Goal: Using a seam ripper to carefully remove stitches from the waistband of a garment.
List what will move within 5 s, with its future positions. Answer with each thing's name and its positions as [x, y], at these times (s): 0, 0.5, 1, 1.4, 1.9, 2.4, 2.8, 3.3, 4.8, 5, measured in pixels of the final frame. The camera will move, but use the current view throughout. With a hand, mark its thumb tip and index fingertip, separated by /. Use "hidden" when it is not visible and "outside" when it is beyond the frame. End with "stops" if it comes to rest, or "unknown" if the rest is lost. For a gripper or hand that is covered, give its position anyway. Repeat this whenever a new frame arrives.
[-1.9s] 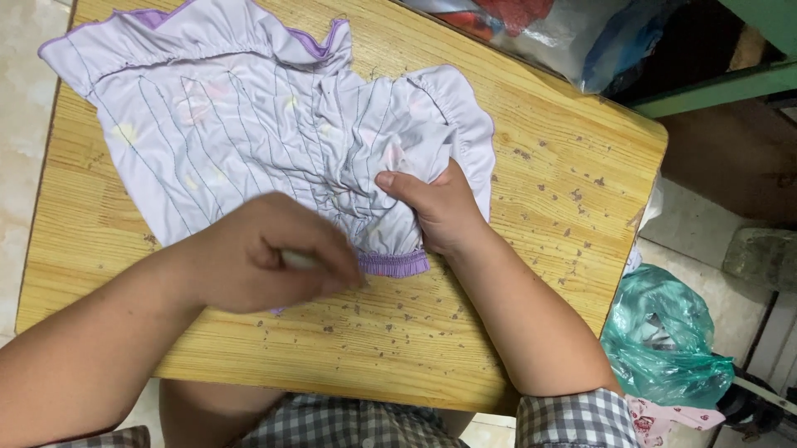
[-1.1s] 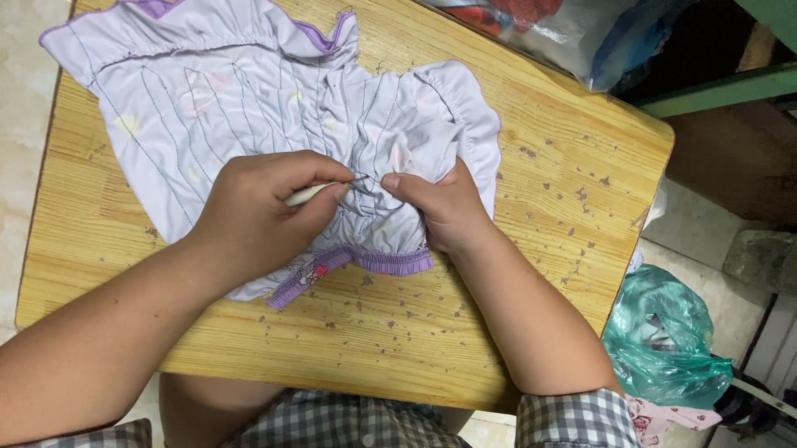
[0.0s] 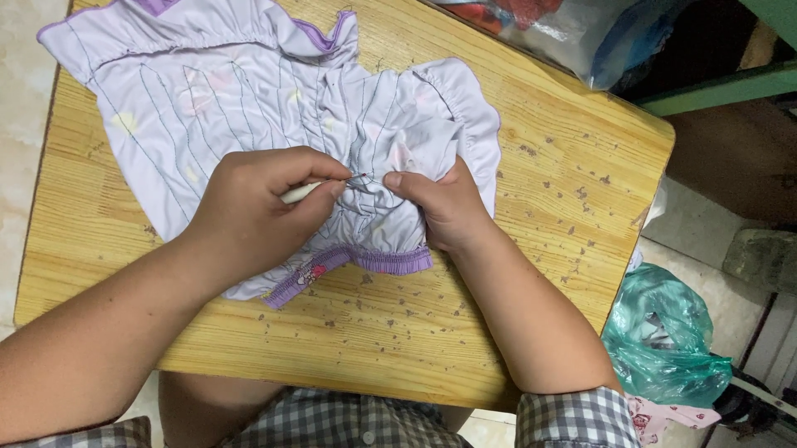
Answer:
white seam ripper: [306, 190] [309, 256] [304, 190] [304, 189] [298, 275] [302, 191] [303, 191] [300, 189] [299, 261] [295, 270]
left hand: [336, 186]/[348, 178] [349, 280]/[368, 283] [338, 183]/[351, 180] [339, 182]/[350, 176] [338, 317]/[354, 316] [338, 185]/[351, 184] [339, 185]/[352, 182] [338, 182]/[348, 178] [339, 285]/[358, 293] [336, 297]/[356, 304]

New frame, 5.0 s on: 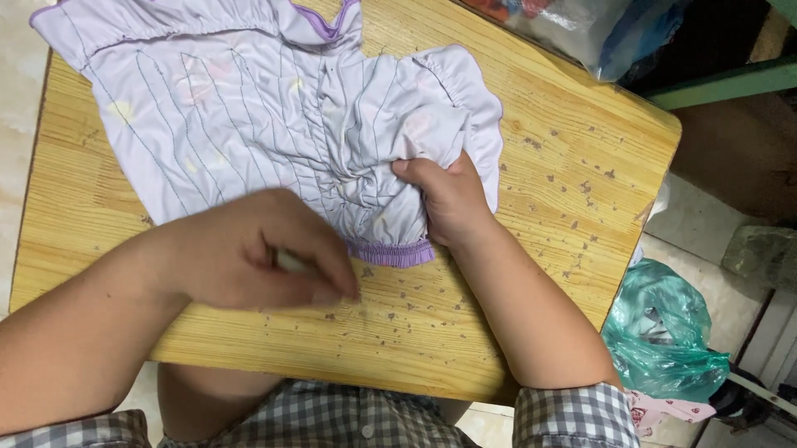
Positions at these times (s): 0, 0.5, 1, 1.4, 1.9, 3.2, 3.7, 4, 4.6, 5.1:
white seam ripper: [296, 264] [332, 228] [303, 182] [307, 179] [307, 179] [305, 181] [306, 207] [281, 212] [303, 180] [305, 181]
left hand: [339, 292]/[359, 298] [344, 239]/[365, 238] [336, 179]/[353, 164] [338, 177]/[354, 165] [339, 177]/[355, 165] [343, 177]/[357, 172] [348, 216]/[366, 214] [333, 218]/[353, 221] [343, 176]/[353, 169] [345, 178]/[357, 172]
right hand: [398, 167]/[402, 122] [373, 170]/[380, 139] [384, 172]/[391, 136] [383, 173]/[391, 129] [383, 172]/[391, 130] [384, 176]/[390, 131] [382, 174]/[390, 128] [385, 174]/[390, 131] [385, 176]/[389, 136] [384, 177]/[390, 137]

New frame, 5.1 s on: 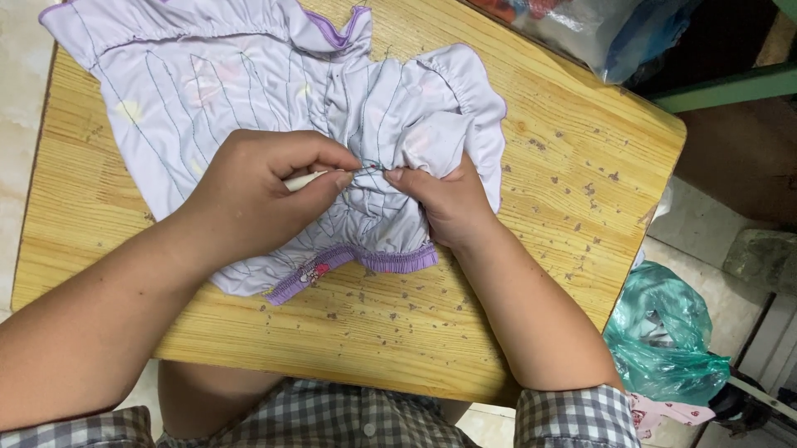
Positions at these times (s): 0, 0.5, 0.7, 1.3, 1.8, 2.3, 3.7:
white seam ripper: [309, 179] [306, 177] [311, 186] [302, 181] [305, 176] [310, 198] [311, 245]
left hand: [349, 177]/[361, 171] [346, 175]/[359, 168] [353, 183]/[367, 180] [346, 178]/[357, 177] [345, 170]/[358, 167] [354, 207]/[369, 202] [343, 273]/[371, 270]

